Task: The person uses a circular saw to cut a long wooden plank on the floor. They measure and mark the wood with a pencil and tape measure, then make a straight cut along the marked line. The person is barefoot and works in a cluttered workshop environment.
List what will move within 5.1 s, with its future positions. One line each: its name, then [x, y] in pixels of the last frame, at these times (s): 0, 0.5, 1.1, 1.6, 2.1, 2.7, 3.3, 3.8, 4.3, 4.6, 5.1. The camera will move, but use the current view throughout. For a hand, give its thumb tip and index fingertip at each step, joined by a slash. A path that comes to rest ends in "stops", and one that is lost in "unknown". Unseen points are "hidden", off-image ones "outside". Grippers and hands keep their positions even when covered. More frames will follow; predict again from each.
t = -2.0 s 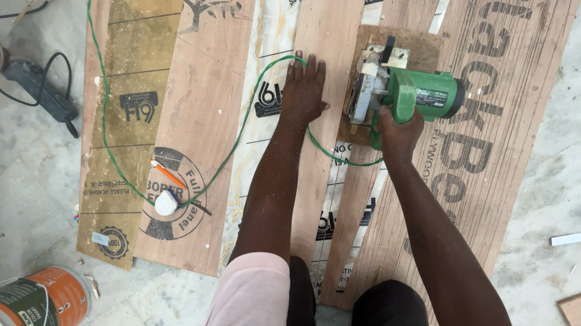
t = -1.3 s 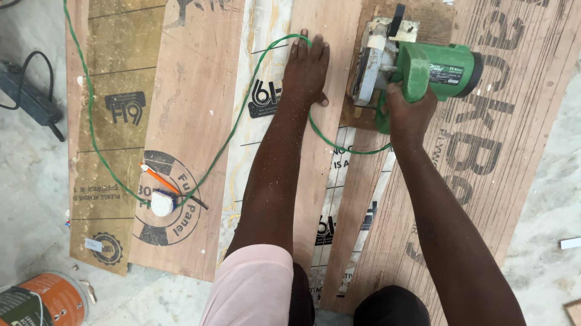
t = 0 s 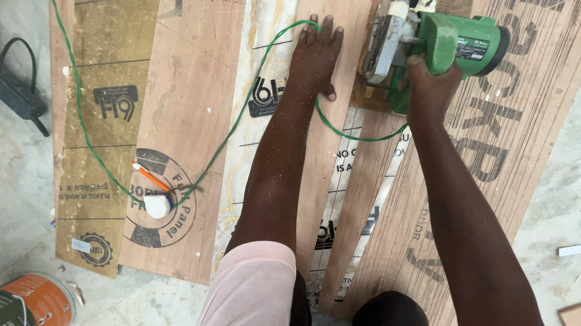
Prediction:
green circular saw with wooden base: [428, 45] [432, 34] [438, 20] [440, 8] outside outside outside outside outside outside outside
green twisted power cord: [274, 40] [276, 34] [282, 17] [287, 2] outside outside outside outside outside outside outside
left hand: [326, 97]/[337, 26] [330, 90]/[342, 17] [333, 78]/[346, 3] [335, 63]/outside [338, 55]/outside [337, 51]/outside [342, 27]/outside [340, 31]/outside [340, 17]/outside [342, 11]/outside [349, 11]/outside
right hand: [413, 59]/[417, 58] [417, 48]/[422, 48] [416, 40]/[421, 42] [417, 31]/[424, 33] [419, 21]/[424, 25] [422, 6]/[428, 9] outside outside outside outside outside

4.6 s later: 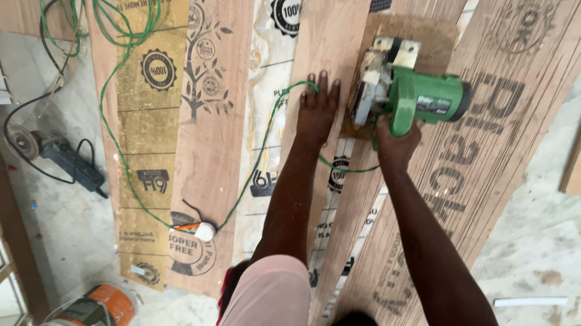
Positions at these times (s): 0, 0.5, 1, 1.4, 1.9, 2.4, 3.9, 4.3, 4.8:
green circular saw with wooden base: [405, 89] [407, 87] [407, 87] [407, 81] [409, 74] [413, 63] [427, 22] [432, 9] outside
green twisted power cord: [281, 97] [286, 94] [286, 95] [283, 97] [283, 95] [285, 92] outside outside outside
left hand: [326, 106]/[335, 79] [331, 106]/[338, 80] [328, 126]/[337, 82] [328, 122]/[338, 77] [327, 128]/[337, 80] [334, 130]/[337, 76] [329, 44]/outside [332, 46]/outside [336, 43]/outside
right hand: [381, 117]/[386, 117] [384, 116]/[389, 114] [386, 117]/[390, 116] [385, 110]/[389, 111] [387, 103]/[391, 103] [389, 93]/[393, 93] [400, 53]/[404, 54] [403, 41]/[408, 43] [410, 23]/[413, 24]

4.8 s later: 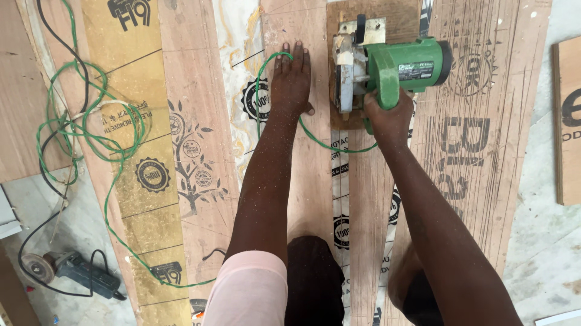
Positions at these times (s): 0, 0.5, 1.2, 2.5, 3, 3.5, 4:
green circular saw with wooden base: [385, 67] [385, 52] [386, 35] [389, 2] outside outside outside
green twisted power cord: [260, 72] [260, 61] [258, 42] [252, 11] [247, 0] outside outside
left hand: [308, 112]/[302, 49] [315, 95]/[302, 35] [316, 67]/[301, 10] [312, 54]/outside [310, 44]/outside [309, 32]/outside [312, 30]/outside
right hand: [368, 95]/[372, 94] [367, 82]/[371, 82] [368, 65]/[373, 65] [370, 34]/[375, 36] [371, 21]/[376, 22] [371, 4]/[376, 4] outside

